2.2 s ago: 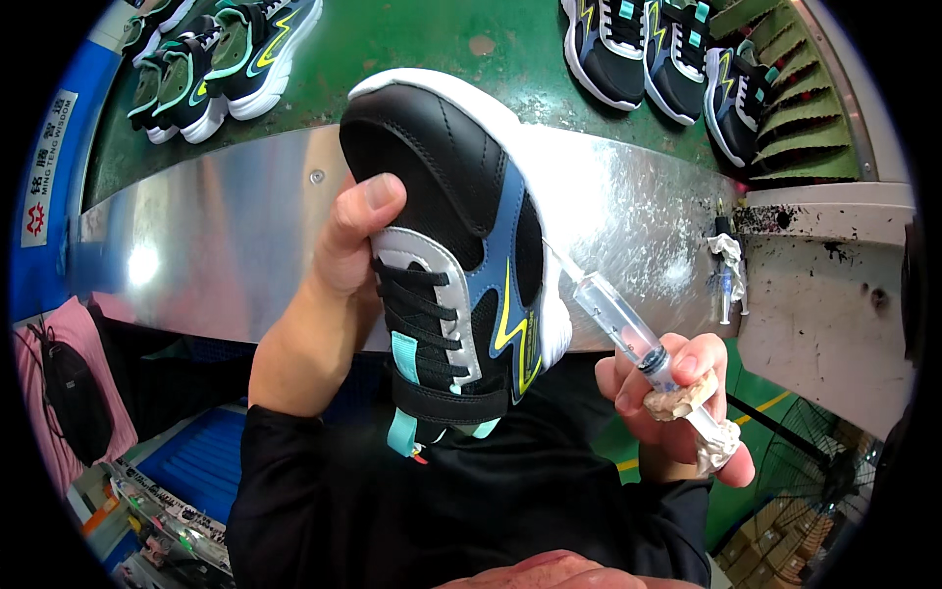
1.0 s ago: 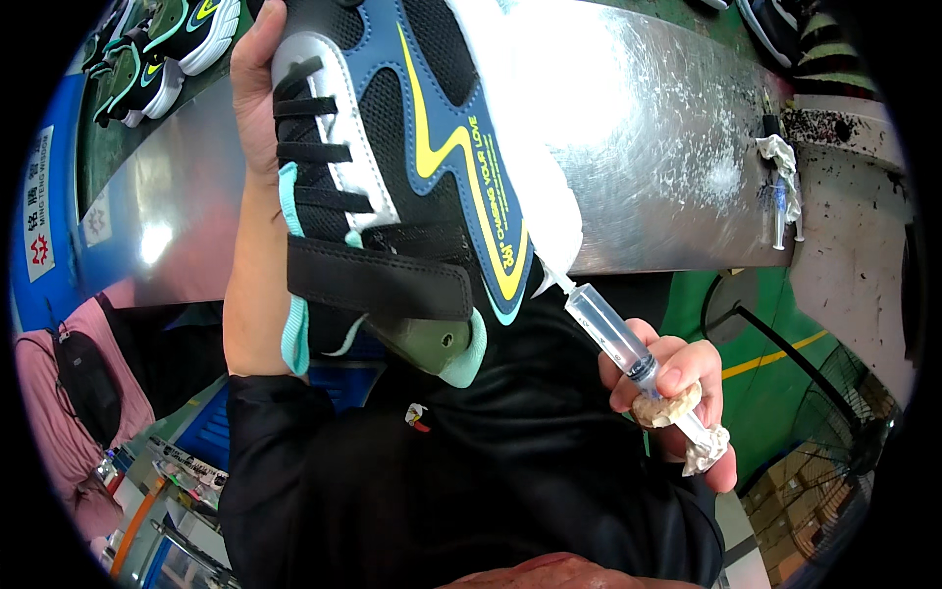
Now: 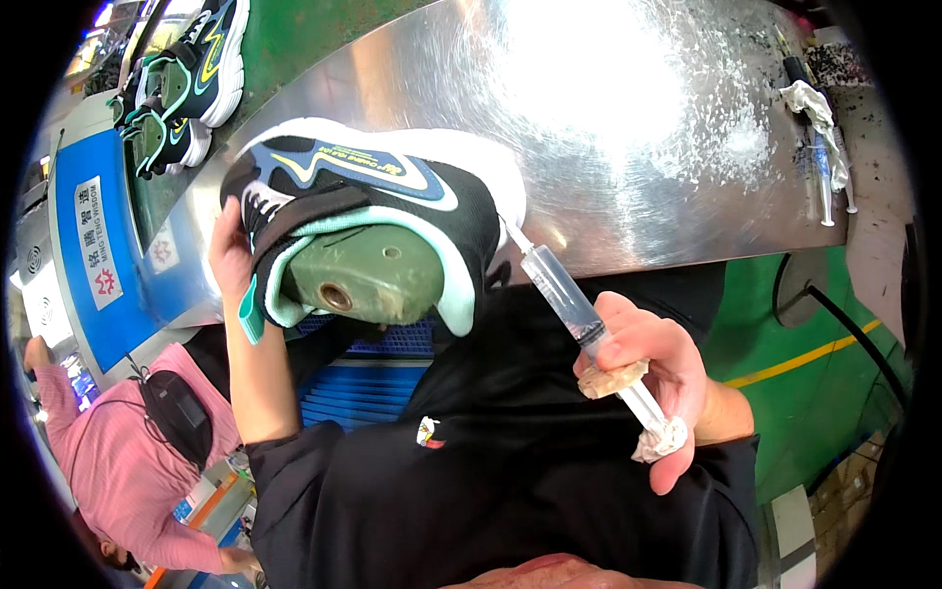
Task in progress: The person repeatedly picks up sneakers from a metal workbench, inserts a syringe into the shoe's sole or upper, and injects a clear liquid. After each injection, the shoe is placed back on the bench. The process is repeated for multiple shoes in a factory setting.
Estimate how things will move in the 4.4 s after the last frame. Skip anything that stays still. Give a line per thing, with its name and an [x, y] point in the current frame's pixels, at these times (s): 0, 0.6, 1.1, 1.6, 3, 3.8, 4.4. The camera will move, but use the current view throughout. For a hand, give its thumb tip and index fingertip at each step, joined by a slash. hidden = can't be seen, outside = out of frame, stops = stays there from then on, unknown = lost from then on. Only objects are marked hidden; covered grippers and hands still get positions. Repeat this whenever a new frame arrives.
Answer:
clear syringe with tape-wrapped plunger: [592, 336] [554, 335] [555, 341] [545, 372] [695, 519] [657, 453] [740, 294]
black sneaker with mint trim and white sole: [375, 221] [382, 251] [410, 254] [407, 253] [497, 245] [500, 192] [446, 245]
left hand: [231, 200]/[261, 174] [289, 335]/[300, 287] [366, 392]/[393, 316] [390, 397]/[428, 321] [567, 352]/[607, 314] [608, 306]/[669, 249] [496, 370]/[520, 327]
right hand: [659, 505]/[599, 354] [588, 495]/[553, 354] [587, 516]/[556, 369] [568, 529]/[535, 399] outside/[671, 566] [579, 511]/[617, 477] [673, 410]/[757, 267]

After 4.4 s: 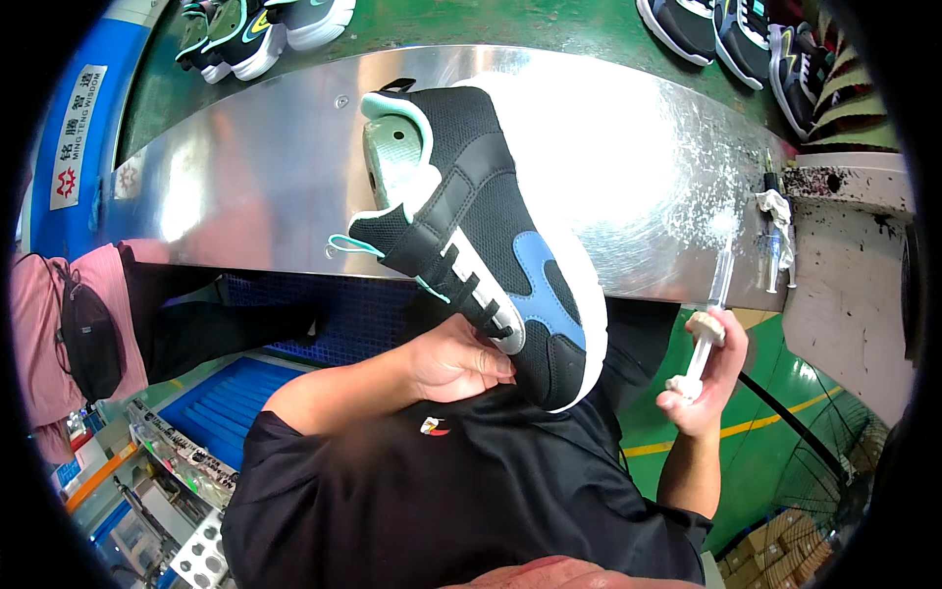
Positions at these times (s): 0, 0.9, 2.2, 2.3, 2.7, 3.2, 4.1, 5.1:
clear syringe with tape-wrapped plunger: [708, 321] [698, 362] [689, 371] [678, 336] [629, 289] [678, 290] [705, 225] [706, 228]
black sneaker with mint trim and white sole: [486, 243] [487, 243] [498, 257] [502, 258] [504, 264] [508, 260] outside outside
black sneaker with mint trim and white sole: [312, 19] [312, 19] [312, 19] [312, 19] [312, 19] [312, 19] [312, 19] outside
left hand: [507, 362]/[532, 328] [517, 378]/[554, 366] [519, 393]/[538, 396] [519, 391]/[537, 396] [523, 387]/[538, 394] [535, 380]/[550, 390] outside/[605, 4] [331, 17]/outside
right hand: [655, 406]/[719, 306] [759, 509]/[721, 366] [767, 502]/[714, 386] [775, 471]/[705, 344] [767, 434]/[645, 281] [771, 463]/[715, 298] [645, 285]/[710, 219] [658, 306]/[708, 222]

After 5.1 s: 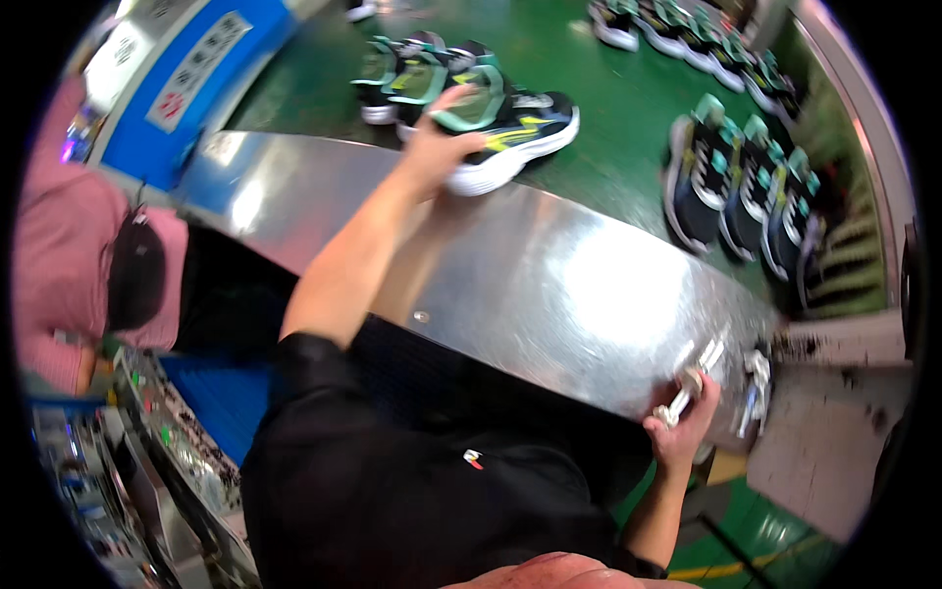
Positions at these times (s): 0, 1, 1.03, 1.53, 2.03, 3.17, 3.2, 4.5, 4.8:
clear syringe with tape-wrapped plunger: [693, 377] [696, 422] [701, 419] [714, 366] [697, 408] [738, 415] [736, 409] [693, 372] [686, 378]
black sneaker with mint trim and white sole: [503, 130] [587, 259] [584, 263] [560, 289] [560, 282] [568, 301] [566, 300] stops
left hand: [484, 140]/[471, 90] [587, 176]/[592, 161] [581, 184]/[591, 167] [546, 290]/[581, 207] [527, 240]/[562, 200] [550, 298]/[588, 220] [552, 302]/[593, 224] [544, 295]/[585, 220] [540, 274]/[572, 214]
right hand: [643, 426]/[698, 373] [665, 545]/[703, 421] [675, 547]/[709, 418] [805, 504]/[747, 361] [676, 462]/[708, 398] [804, 541]/[767, 409] [814, 536]/[768, 407] [774, 499]/[723, 363] [752, 493]/[713, 375]

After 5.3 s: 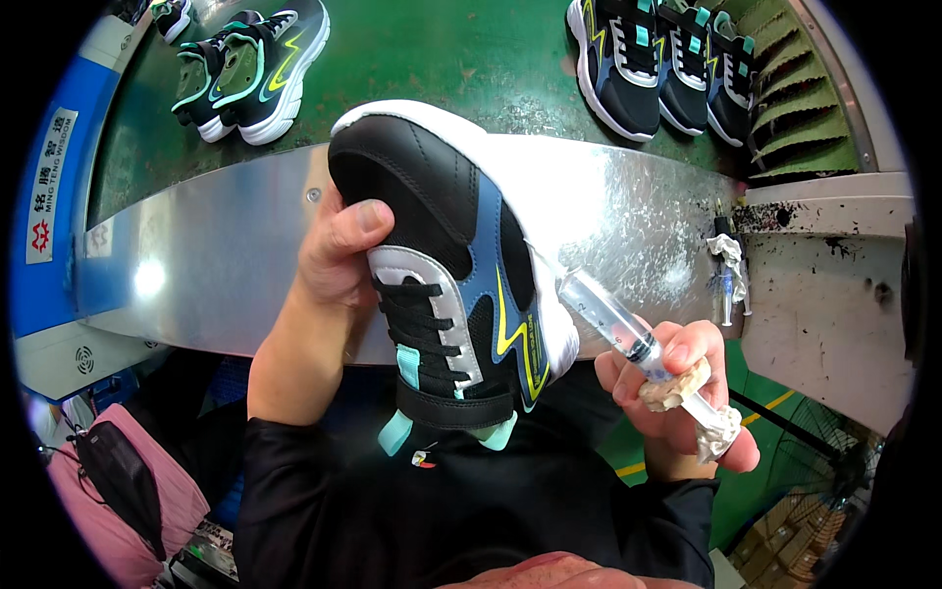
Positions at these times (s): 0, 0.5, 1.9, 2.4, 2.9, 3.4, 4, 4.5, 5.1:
clear syringe with tape-wrapped plunger: [642, 349] [624, 370] [599, 408] [567, 394] [566, 392] [565, 428] [648, 508] [661, 500] [629, 475]
black sneaker with mint trim and white sole: [449, 277] [447, 268] [401, 283] [365, 300] [421, 325] [424, 326] [482, 332] [522, 329] [544, 304]
left hand: [381, 210]/[435, 141] [365, 179]/[417, 142] [284, 175]/[329, 168] [251, 302]/[270, 277] [386, 443]/[394, 368] [427, 457]/[460, 389] [518, 435]/[553, 421] [573, 406]/[605, 376] [596, 381]/[627, 362]
right hand: [760, 474]/[669, 356] [716, 493]/[640, 376] [664, 496]/[608, 417] [599, 499]/[573, 404] [587, 504]/[571, 400] [607, 539]/[571, 442] outside/[650, 534] outside/[659, 521] [584, 527]/[611, 493]

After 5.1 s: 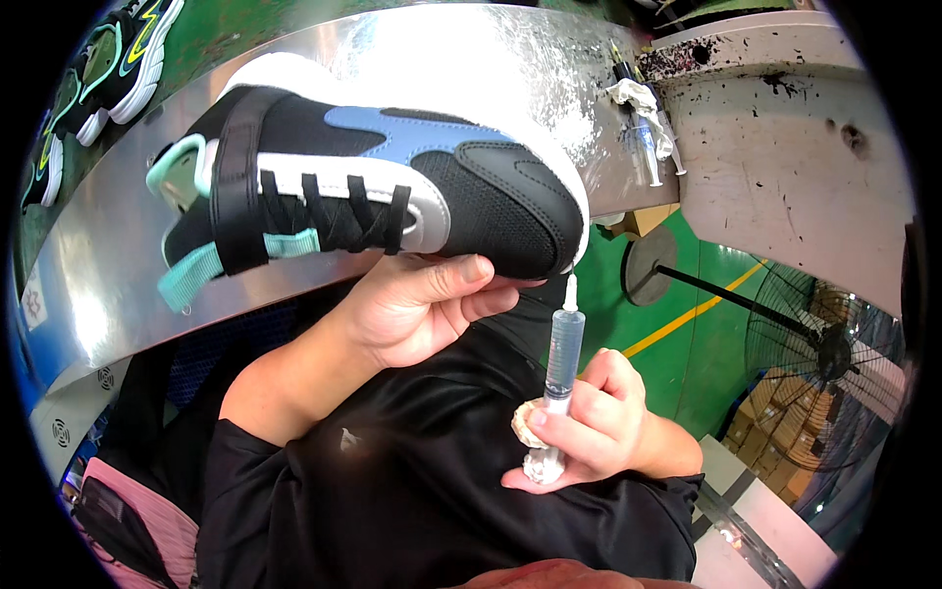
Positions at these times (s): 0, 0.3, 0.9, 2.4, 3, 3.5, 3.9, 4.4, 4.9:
clear syringe with tape-wrapped plunger: [558, 383] [546, 381] [589, 283] [462, 257] [451, 252] [469, 265] [600, 170] [592, 215] [586, 254]
black sneaker with mint trim and white sole: [375, 180] [375, 171] [317, 237] [334, 251] [336, 253] [342, 251] [289, 221] [252, 193] [241, 196]
left hand: [470, 262]/[513, 232] [476, 256]/[516, 221] [402, 356]/[431, 309] [387, 368]/[427, 318] [380, 373]/[420, 313] [390, 378]/[431, 309] [295, 394]/[321, 301] [110, 164]/[130, 134] [108, 165]/[133, 139]
right hand: [517, 459]/[534, 412] [507, 445]/[519, 407] [532, 392]/[586, 284] [696, 371]/[467, 264] [624, 401]/[469, 252] [671, 407]/[497, 259] [687, 322]/[618, 150] [608, 322]/[601, 199] [672, 381]/[599, 245]

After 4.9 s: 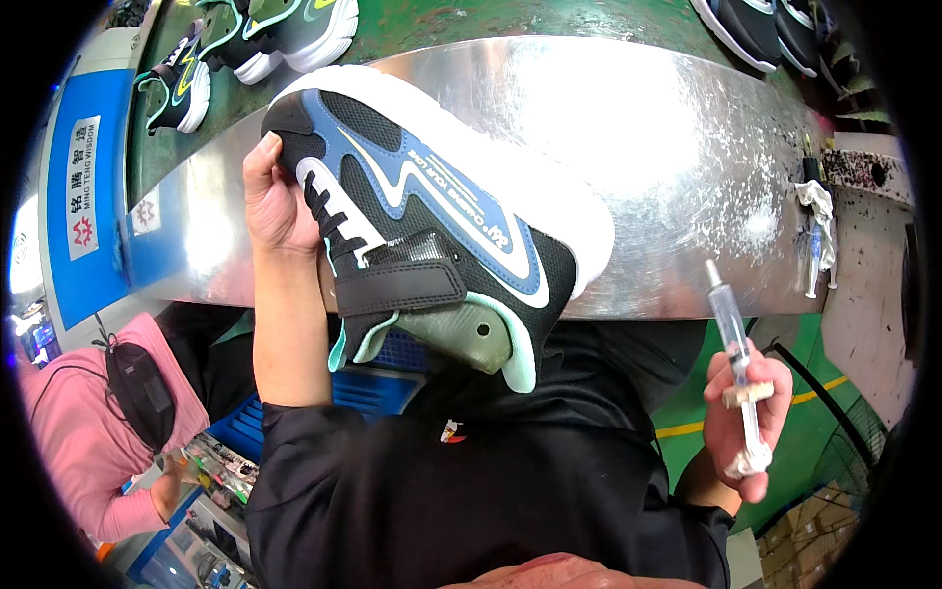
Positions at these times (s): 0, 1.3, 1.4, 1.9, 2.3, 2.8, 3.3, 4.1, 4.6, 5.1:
clear syringe with tape-wrapped plunger: [740, 371] [669, 355] [694, 366] [783, 265] [763, 245] [762, 245] [760, 239] [767, 321] [789, 356] [839, 462]
black sneaker with mint trim and white sole: [434, 221] [439, 216] [440, 219] [452, 216] [625, 30] outside stops
black sneaker with mint trim and white sole: [309, 29] [309, 29] [309, 29] [309, 29] [309, 29] [309, 29] outside [459, 109] [430, 206] [278, 315]
left hand: [263, 138]/[296, 115] [264, 144]/[299, 113] [262, 143]/[301, 110] [307, 255]/[324, 215] [470, 94]/[498, 71] outside/[493, 1] outside [385, 14]/[391, 13] [375, 42]/outside [364, 266]/[395, 35]
right hand: [753, 511]/[753, 366] [766, 477]/[693, 366] [772, 491]/[722, 377] [749, 377]/[780, 245] [702, 316]/[770, 242] [700, 318]/[760, 236] [699, 309]/[760, 229] [749, 405]/[776, 291] [760, 549]/[806, 331] unknown

